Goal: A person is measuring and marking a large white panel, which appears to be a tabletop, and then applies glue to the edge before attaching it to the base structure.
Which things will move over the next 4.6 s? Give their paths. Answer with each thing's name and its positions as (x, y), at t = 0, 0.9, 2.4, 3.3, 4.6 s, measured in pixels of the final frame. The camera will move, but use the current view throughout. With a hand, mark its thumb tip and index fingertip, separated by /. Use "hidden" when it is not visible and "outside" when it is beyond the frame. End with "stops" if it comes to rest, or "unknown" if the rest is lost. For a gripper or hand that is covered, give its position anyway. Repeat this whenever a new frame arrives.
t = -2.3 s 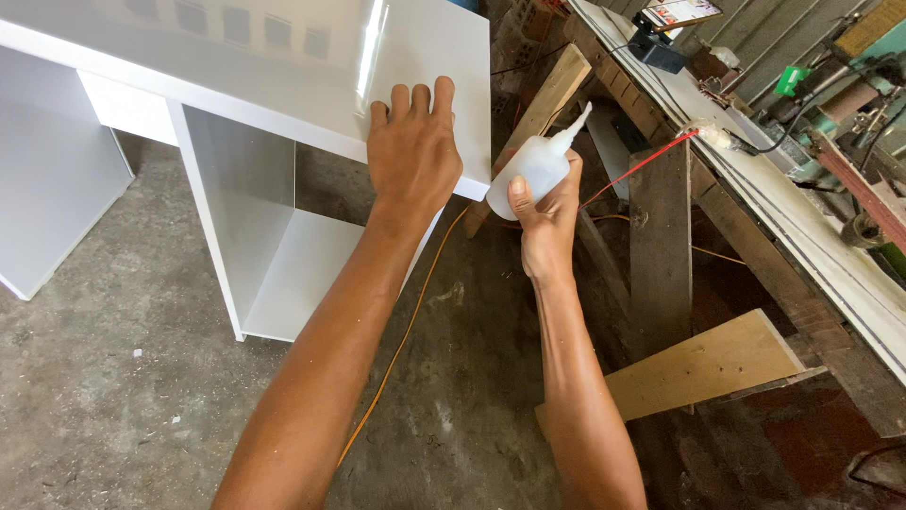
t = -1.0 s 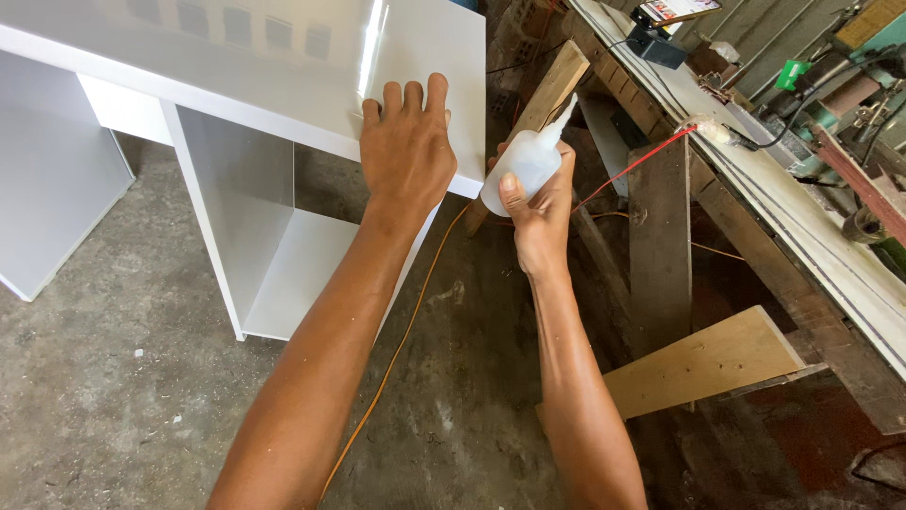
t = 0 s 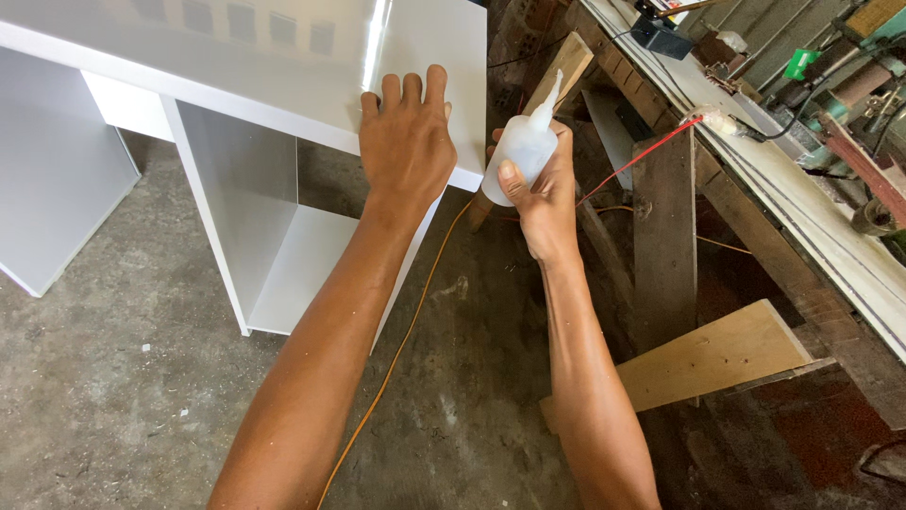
translucent white glue bottle: (521, 156) (520, 156) (522, 161) (521, 174) (519, 193)
left hand: (438, 108)/(433, 89) (440, 106)/(432, 86) (448, 134)/(477, 113) (472, 164)/(492, 139) (486, 178)/(493, 138)
right hand: (503, 169)/(527, 133) (502, 168)/(525, 135) (506, 176)/(531, 140) (506, 184)/(536, 156) (514, 206)/(542, 177)

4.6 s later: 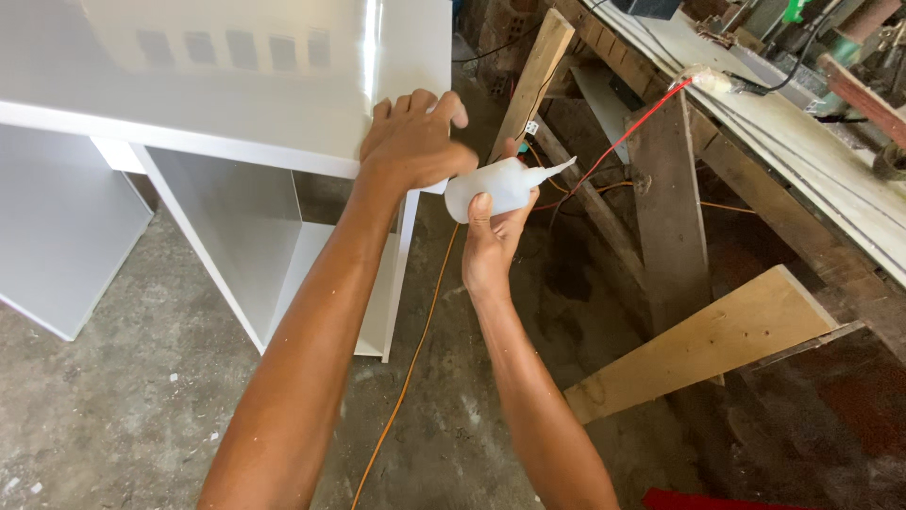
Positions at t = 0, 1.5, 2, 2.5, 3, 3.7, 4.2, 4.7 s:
translucent white glue bottle: (491, 188) (500, 183) (494, 190) (502, 221) (510, 267) (514, 250) (512, 244) (513, 238)
left hand: (456, 177)/(462, 134) (453, 171)/(472, 168) (453, 180)/(451, 194) (445, 186)/(448, 199) (449, 189)/(450, 199) (455, 182)/(463, 197) stops
right hand: (485, 203)/(516, 168) (493, 198)/(510, 159) (483, 195)/(514, 163) (504, 225)/(514, 201) (494, 284)/(509, 244) (496, 259)/(510, 231) (491, 257)/(511, 226) (493, 261)/(518, 223)

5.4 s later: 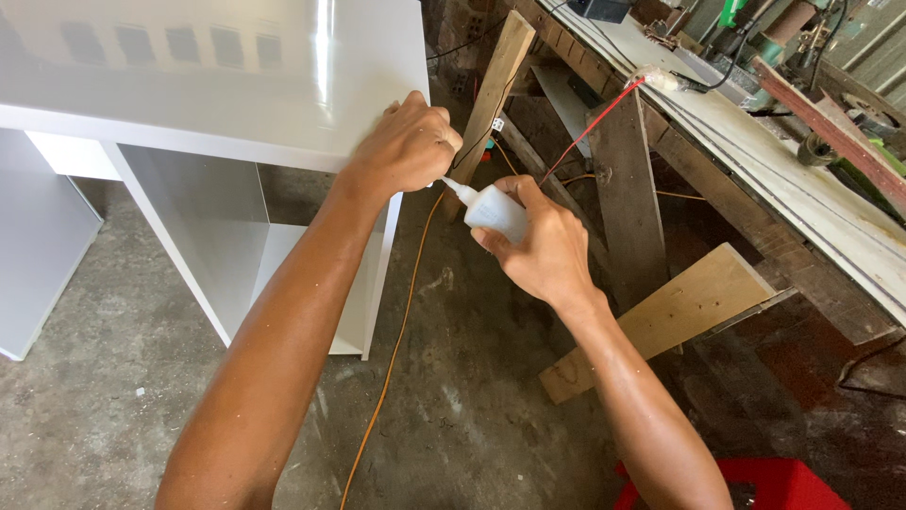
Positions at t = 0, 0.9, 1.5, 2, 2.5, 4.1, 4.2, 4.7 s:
translucent white glue bottle: (495, 214) (506, 201) (502, 201) (501, 284) (476, 360) (438, 487) stops
left hand: (434, 162)/(439, 186) (422, 160)/(427, 175) (418, 163)/(421, 174) (418, 168)/(416, 154) (410, 169)/(408, 154) (429, 168)/(411, 168) (429, 168)/(413, 173) (431, 168)/(417, 173)
right hand: (481, 244)/(498, 202) (491, 233)/(506, 188) (489, 236)/(502, 188) (486, 305)/(501, 274) (470, 370)/(476, 346) unknown

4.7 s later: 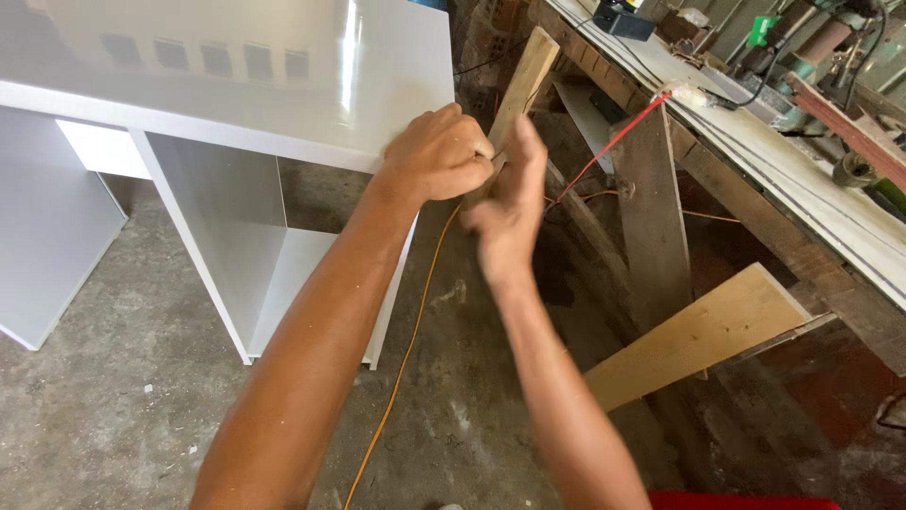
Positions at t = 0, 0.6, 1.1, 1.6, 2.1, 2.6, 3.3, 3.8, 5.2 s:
left hand: (464, 177)/(450, 181) (479, 159)/(470, 145) (476, 161)/(449, 136) (469, 141)/(482, 129) (465, 162)/(466, 124) (471, 163)/(471, 122) (467, 161)/(466, 128) (467, 161)/(467, 123) (492, 134)/(456, 170)
right hand: (469, 214)/(518, 122) (411, 150)/(412, 136) (412, 140)/(424, 143) (409, 137)/(409, 145) (409, 141)/(396, 142) (410, 139)/(394, 135) (412, 143)/(401, 140) (410, 142)/(400, 143) (453, 170)/(419, 168)

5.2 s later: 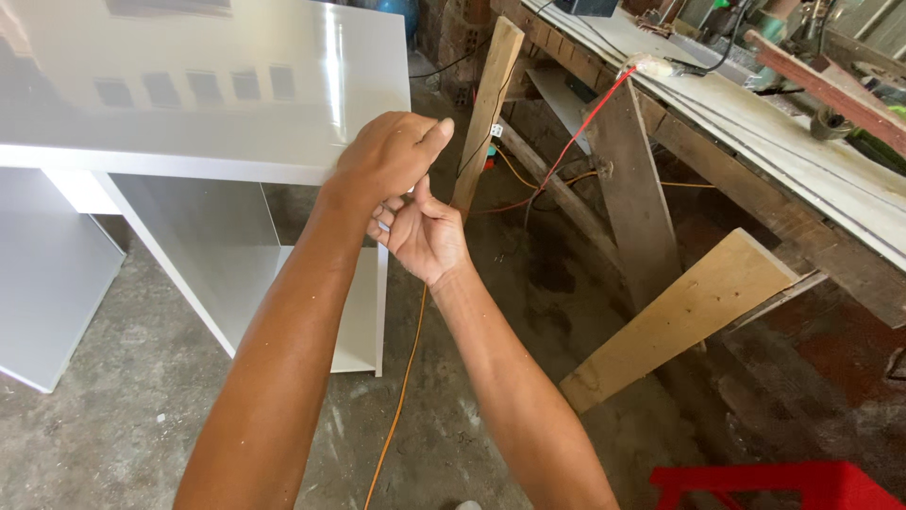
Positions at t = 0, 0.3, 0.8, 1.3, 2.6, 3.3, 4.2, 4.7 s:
left hand: (452, 128)/(422, 169) (438, 122)/(423, 140) (412, 160)/(440, 125) (381, 125)/(408, 80) (422, 182)/(452, 138) (417, 187)/(457, 174) (414, 188)/(420, 128) (414, 191)/(401, 175)
right hand: (419, 168)/(384, 171) (417, 172)/(397, 169) (421, 180)/(413, 183) (423, 183)/(407, 174) (420, 188)/(409, 181) (505, 320)/(493, 295) (559, 432)/(575, 399) (563, 434)/(566, 400)

